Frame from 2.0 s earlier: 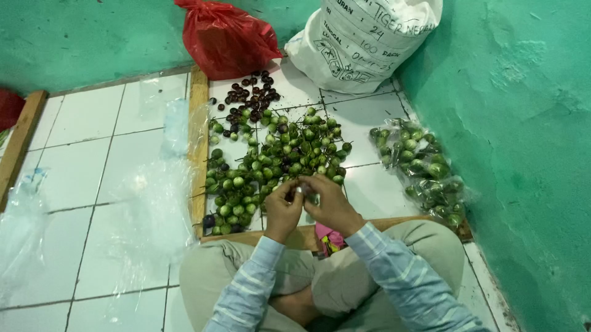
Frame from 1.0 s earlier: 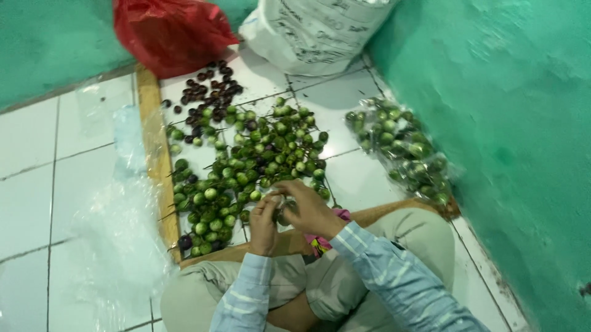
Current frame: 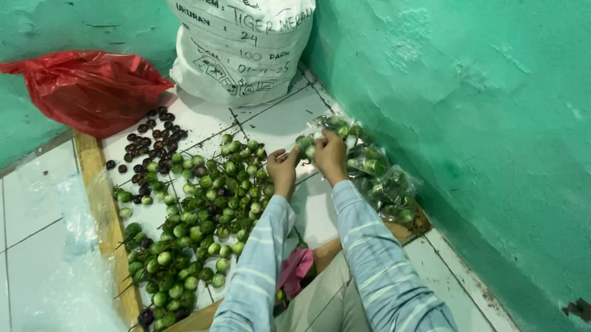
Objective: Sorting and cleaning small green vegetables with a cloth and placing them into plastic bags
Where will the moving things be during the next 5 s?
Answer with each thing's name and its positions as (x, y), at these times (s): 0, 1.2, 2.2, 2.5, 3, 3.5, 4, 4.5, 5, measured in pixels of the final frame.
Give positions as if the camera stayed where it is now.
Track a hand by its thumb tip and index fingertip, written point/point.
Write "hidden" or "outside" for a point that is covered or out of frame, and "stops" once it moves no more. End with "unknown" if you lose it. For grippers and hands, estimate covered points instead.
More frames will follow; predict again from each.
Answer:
pink cloth with yellow markings: (295, 271) (295, 271) (306, 265) (307, 272) (298, 277) (312, 252) (268, 251) (263, 230) (229, 255)
small round green eggplant: hidden (260, 264) (260, 264) (260, 264) (260, 264) (260, 264) (260, 264) (263, 258) (248, 254)
left hand: (300, 148)/(285, 151) (235, 295)/(231, 282) (234, 310)/(232, 303) outside outside outside (225, 273)/(222, 276) (257, 265)/(258, 250) (229, 243)/(230, 238)
right hand: (320, 139)/(322, 132) (278, 226)/(286, 209) (268, 285)/(276, 272) (268, 287)/(275, 275) (251, 297)/(272, 300) (272, 273)/(276, 247) (268, 268)/(271, 252) (252, 248)/(259, 233) (217, 271)/(218, 247)

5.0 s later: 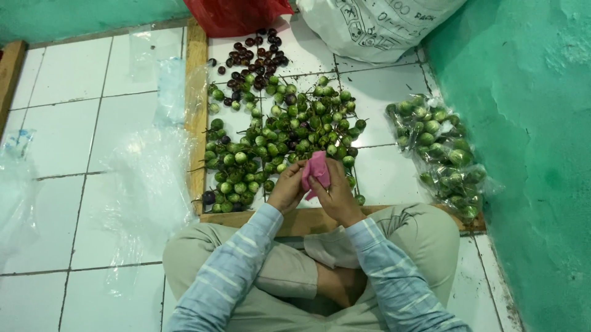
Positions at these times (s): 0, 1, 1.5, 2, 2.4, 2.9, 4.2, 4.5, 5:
pink cloth with yellow markings: (317, 172) (331, 147) (311, 172) (312, 172) (311, 173) (311, 178) (312, 179) (313, 176) (319, 173)
small round green eggplant: (315, 185) (300, 158) (299, 167) hidden hidden hidden hidden (301, 171) (304, 181)
left hand: (310, 166)/(311, 163) (292, 158)/(297, 153) (297, 160)/(302, 164) (303, 165)/(306, 166) (299, 162)/(307, 162) (297, 172)/(299, 163) (300, 165)/(309, 161) (294, 163)/(303, 159) (319, 184)/(311, 176)
right hand: (309, 178)/(314, 160) (332, 151)/(338, 131) (306, 172)/(305, 162) (306, 170)/(305, 165) (302, 172)/(310, 151) (302, 182)/(304, 160) (301, 171)/(303, 185) (303, 167)/(304, 179) (305, 180)/(310, 170)

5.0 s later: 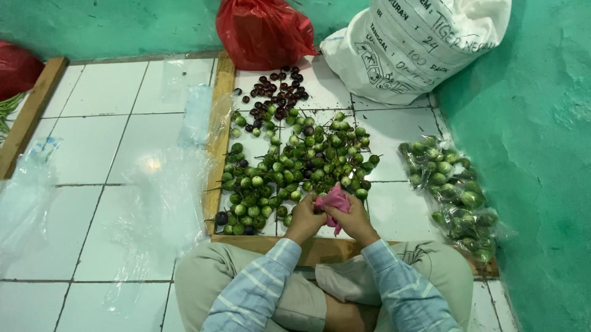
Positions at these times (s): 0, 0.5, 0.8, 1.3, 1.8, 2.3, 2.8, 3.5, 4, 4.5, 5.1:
pink cloth with yellow markings: (334, 203) (332, 201) (323, 209) (335, 205) (326, 209) (320, 212) (369, 197) (396, 189) (397, 188) (405, 186) (391, 183)
small round green eggplant: (318, 209) (318, 211) (319, 212) (319, 213) hidden hidden hidden (314, 245) stops
left hand: (332, 213)/(325, 205) (322, 195)/(324, 196) (317, 199)/(320, 200) (328, 216)/(328, 216) (315, 199)/(317, 198) (308, 201)/(311, 203) (312, 235)/(311, 240) (316, 238)/(306, 245) (322, 236)/(307, 247) (312, 223)/(303, 232) (325, 181)/(321, 180)
right hand: (320, 209)/(325, 200) (324, 210)/(329, 186) (321, 217)/(323, 202) (325, 212)/(328, 204) (321, 223)/(323, 190) (320, 225)/(323, 218) (358, 203)/(365, 193) (388, 186)/(392, 186) (389, 185)/(394, 187) (425, 178)/(409, 187) (421, 173)/(396, 181)

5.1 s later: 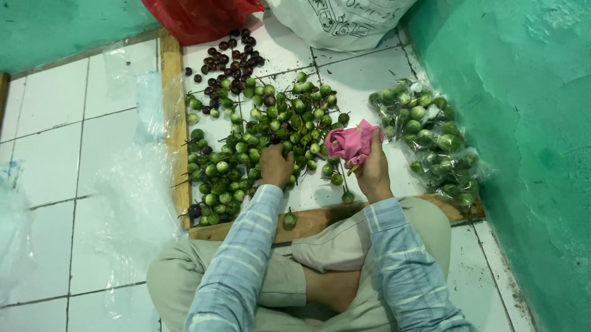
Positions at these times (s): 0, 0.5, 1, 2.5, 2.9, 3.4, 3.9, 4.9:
pink cloth with yellow markings: (351, 143) (344, 141) (307, 159) (300, 168) (320, 159) (294, 177) (288, 180) (320, 165)
small round green eggplant: hidden (290, 147) hidden (283, 185) (288, 183) hidden hidden hidden
left hand: (290, 153)/(286, 152) (296, 143)/(294, 146) (299, 151)/(301, 152) (288, 173)/(289, 170) (284, 175)/(290, 173) (289, 172)/(294, 175) (282, 168)/(294, 182) (276, 219)/(268, 222)
right hand: (379, 127)/(356, 140) (366, 122)/(345, 138) (298, 159)/(303, 143) (286, 175)/(295, 146) (310, 149)/(314, 139) (288, 187)/(286, 168) (278, 194)/(280, 167) (307, 161)/(311, 158)

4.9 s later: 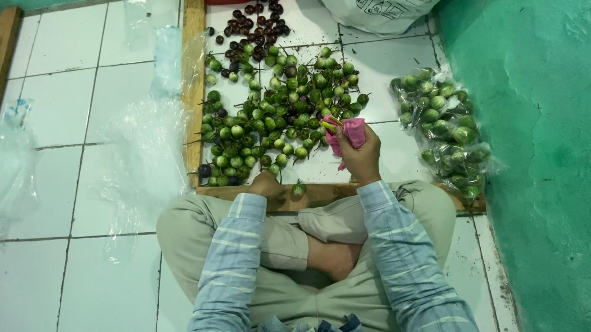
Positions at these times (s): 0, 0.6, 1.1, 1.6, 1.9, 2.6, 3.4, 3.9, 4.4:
pink cloth with yellow markings: (345, 135) (372, 125) (376, 120) (378, 117) (375, 115) (376, 111) (350, 120) (340, 136) (340, 129)
small round green eggplant: hidden hidden hidden hidden hidden hidden (326, 117) (319, 128) (312, 139)
left hand: (285, 190)/(276, 192) (293, 190)/(276, 197) (285, 172)/(279, 181) (295, 154)/(293, 160) (308, 143)/(307, 140) (327, 128)/(322, 120) (334, 125)/(326, 103) (334, 146)/(336, 129) (314, 146)/(311, 133)
right hand: (333, 129)/(337, 127) (363, 117)/(367, 125) (371, 113)/(374, 124) (390, 108)/(381, 112) (390, 106)/(379, 111) (391, 103)/(378, 106) (353, 103)/(346, 111) (320, 132)/(323, 130) (350, 115)/(344, 131)

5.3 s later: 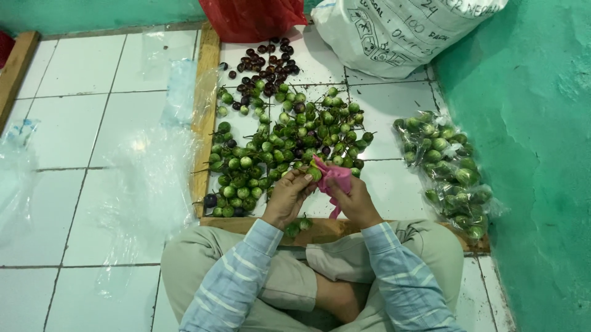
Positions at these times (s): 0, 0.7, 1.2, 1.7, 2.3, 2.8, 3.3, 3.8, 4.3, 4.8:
pink cloth with yellow markings: (334, 180) (336, 182) (330, 181) (337, 180) (322, 188) (343, 180) (324, 188) (328, 185) (347, 178) (330, 185)
left hand: (311, 174)/(309, 171) (319, 178)/(319, 177) (323, 184)/(318, 172) (323, 185)/(322, 179) (316, 182)/(317, 180) (311, 177)/(317, 172) (315, 180)/(319, 180) (321, 181)/(325, 179) (310, 176)/(314, 171) (317, 177)/(319, 176)
right hand: (327, 179)/(325, 182) (327, 178)/(328, 179) (325, 179)/(324, 177) (321, 185)/(327, 171) (313, 193)/(314, 174) (336, 173)/(335, 167) (317, 197)/(317, 181) (315, 199)/(322, 165) (345, 167)/(343, 161) (317, 190)/(322, 173)

